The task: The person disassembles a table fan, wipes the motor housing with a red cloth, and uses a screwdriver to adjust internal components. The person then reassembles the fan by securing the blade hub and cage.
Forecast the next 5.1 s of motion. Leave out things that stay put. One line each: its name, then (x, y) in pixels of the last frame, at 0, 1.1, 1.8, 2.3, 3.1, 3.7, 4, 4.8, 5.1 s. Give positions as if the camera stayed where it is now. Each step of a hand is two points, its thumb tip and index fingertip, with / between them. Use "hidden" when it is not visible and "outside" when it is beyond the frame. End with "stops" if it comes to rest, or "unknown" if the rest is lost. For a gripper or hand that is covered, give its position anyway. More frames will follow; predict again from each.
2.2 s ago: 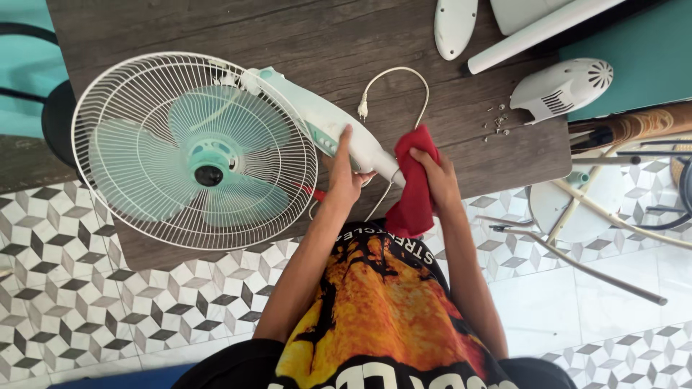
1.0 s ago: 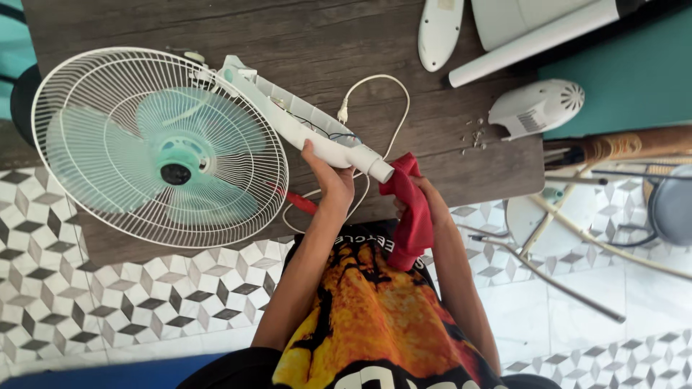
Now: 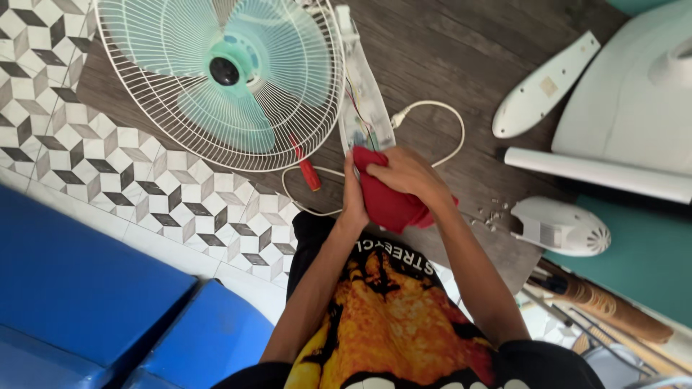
white fan neck housing with button panel: (362, 108) (375, 120) (373, 113) (374, 118) (374, 123) (368, 122) stops
red cloth: (391, 199) (418, 135) (429, 175) (407, 194) (393, 112) (395, 108) (387, 117) (391, 130) (395, 121)
left hand: (347, 155)/(381, 152) (368, 154)/(367, 146) (359, 146)/(366, 142) (359, 148)/(366, 147) (370, 157)/(362, 152) (358, 156)/(356, 148) (363, 155)/(363, 148) stops
right hand: (370, 167)/(380, 168) (387, 122)/(393, 111) (396, 153)/(398, 152) (389, 167)/(388, 166) (374, 73)/(386, 73) (373, 71)/(378, 62) (372, 81)/(380, 76) (382, 94)/(382, 89) (372, 88)/(373, 76)

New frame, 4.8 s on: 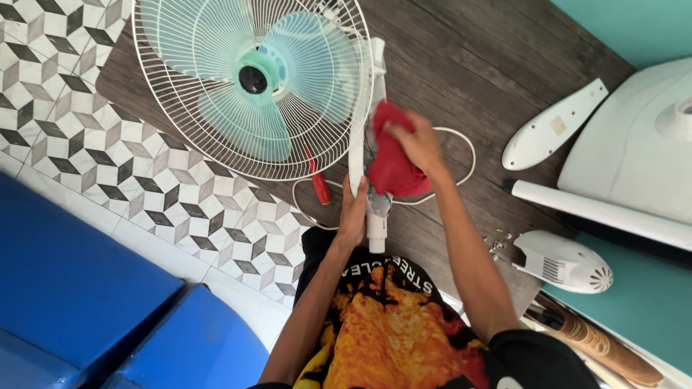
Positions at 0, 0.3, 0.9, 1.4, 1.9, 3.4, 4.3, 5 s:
white fan neck housing with button panel: (368, 149) (371, 148) (375, 149) (369, 144) (365, 136) (368, 134) (370, 129) (373, 127)
red cloth: (395, 158) (398, 148) (415, 149) (386, 228) (381, 231) (388, 229) (394, 188) (382, 62)
left hand: (362, 180)/(359, 170) (366, 181)/(362, 170) (364, 180)/(359, 168) (361, 173)/(355, 164) (347, 163)/(365, 161) (371, 171)/(378, 173) (374, 171)/(366, 168) (379, 158)/(368, 159)
right hand: (389, 123)/(389, 118) (379, 115)/(381, 104) (406, 116)/(410, 108) (378, 201)/(382, 188) (381, 210)/(389, 198) (375, 217)/(385, 195) (389, 167)/(404, 152) (363, 41)/(367, 18)

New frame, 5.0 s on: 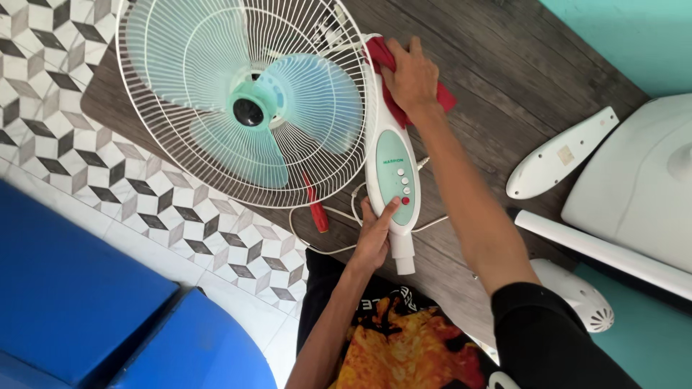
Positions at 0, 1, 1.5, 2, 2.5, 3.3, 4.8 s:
red cloth: (402, 92) (433, 99) (406, 230) (420, 176) (415, 243) (410, 228) (406, 116)
left hand: (396, 199)/(383, 194) (377, 199)/(379, 191) (375, 194)/(379, 186) (383, 197)/(383, 188) (375, 192)/(392, 189) (370, 205)/(394, 206) (380, 190)/(395, 185)
right hand: (382, 69)/(388, 44) (382, 71)/(389, 47) (388, 242)/(392, 221) (402, 141)/(415, 131) (391, 244)/(394, 222) (386, 216)/(395, 200) (381, 75)/(390, 60)

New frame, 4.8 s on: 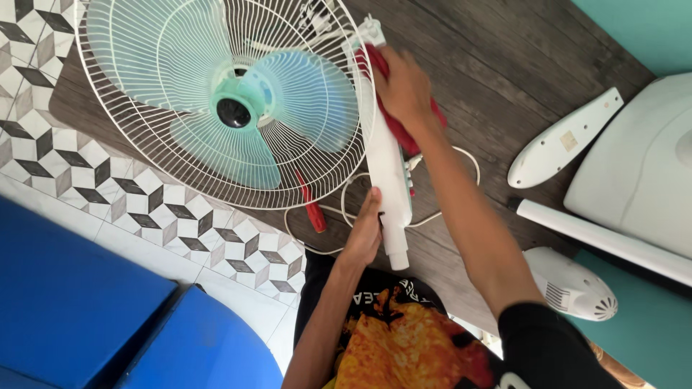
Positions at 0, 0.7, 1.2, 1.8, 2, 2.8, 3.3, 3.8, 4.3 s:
white fan neck housing with button panel: (384, 151) (382, 152) (382, 163) (378, 159) (377, 163) (379, 162) (384, 171) (386, 174) (388, 167)
red cloth: (400, 108) (407, 266) (408, 304) (412, 282) (409, 267) (420, 288) (430, 281) (434, 271) (435, 275)
left hand: (377, 187)/(392, 181) (369, 186)/(385, 180) (365, 192)/(379, 183) (365, 193)/(374, 186) (378, 202)/(379, 189) (373, 196)/(366, 193) (358, 197)/(380, 193) (376, 202)/(383, 196) (375, 204)/(387, 197)
right hand: (372, 66)/(380, 49) (394, 269)/(402, 251) (397, 274)/(407, 256) (400, 233)/(412, 223) (394, 226)/(403, 215) (413, 258)/(421, 244) (427, 230)/(428, 216) (430, 214)/(430, 202) (409, 228)/(408, 226)

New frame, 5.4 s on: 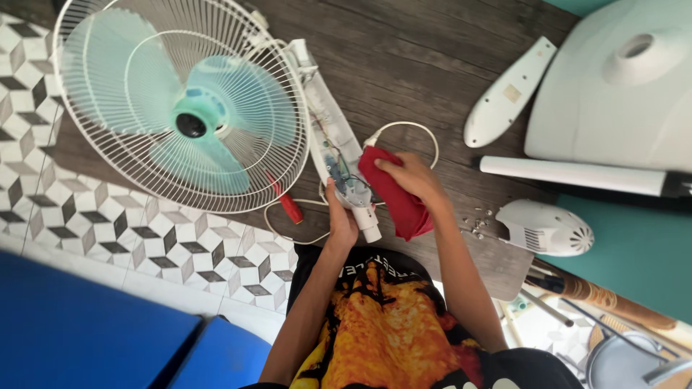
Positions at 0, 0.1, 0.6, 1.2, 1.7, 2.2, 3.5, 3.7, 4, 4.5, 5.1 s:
fan head with white cage and teal blades: (182, 103) (182, 103) (182, 103) (182, 103) (171, 95) (198, 101) (148, 105) (148, 100) (141, 93) (128, 91) (149, 88)
white fan neck housing with button panel: (335, 143) (336, 143) (264, 119) (242, 103) (336, 149) stops
red cloth: (398, 196) (411, 197) (388, 217) (352, 228) stops
left hand: (328, 182)/(355, 180) (329, 183)/(355, 181) (275, 166)/(291, 158) (264, 155)/(280, 160) (153, 129)/(164, 119) (94, 128)/(103, 124) (137, 122)/(141, 115) (144, 118)/(150, 111) (145, 116)/(153, 111) (88, 71)/(90, 63) (166, 135)/(161, 119)
right hand: (379, 161)/(388, 165) (401, 163)/(409, 160) (395, 206)/(407, 181) (270, 179)/(288, 154) (258, 109)/(280, 101) (283, 108)/(284, 107) (146, 134)/(173, 134) (152, 130)/(171, 128) (151, 129)/(162, 128) (228, 149)/(252, 152) (257, 10)/(258, 29)

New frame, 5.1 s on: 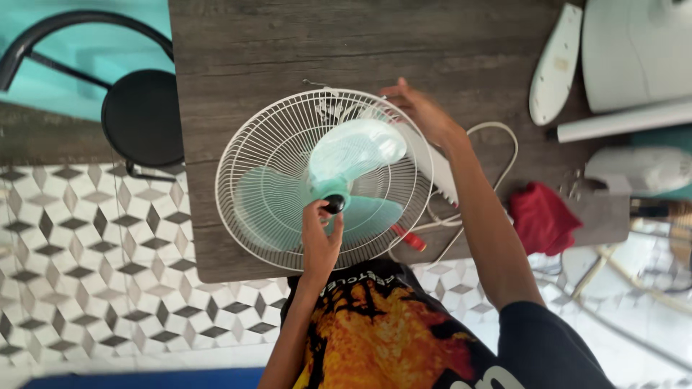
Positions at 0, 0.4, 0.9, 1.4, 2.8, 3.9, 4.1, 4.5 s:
fan head with white cage and teal blades: (324, 178) (334, 169) (354, 165) (340, 167) (328, 138) (329, 125) (318, 122) (295, 114)
left hand: (341, 214)/(327, 202) (358, 198)/(329, 195) (368, 194)/(342, 192) (344, 180)/(315, 178) (314, 147)/(283, 134) (294, 142)/(285, 116) (286, 139)/(282, 113) (277, 129)/(287, 116)
right hand: (403, 83)/(382, 97) (364, 77)/(343, 105) (366, 88)/(349, 119) (359, 129)/(347, 151) (359, 138)/(347, 139) (366, 126)/(386, 112) (355, 121)/(380, 106) (340, 122)/(376, 93)

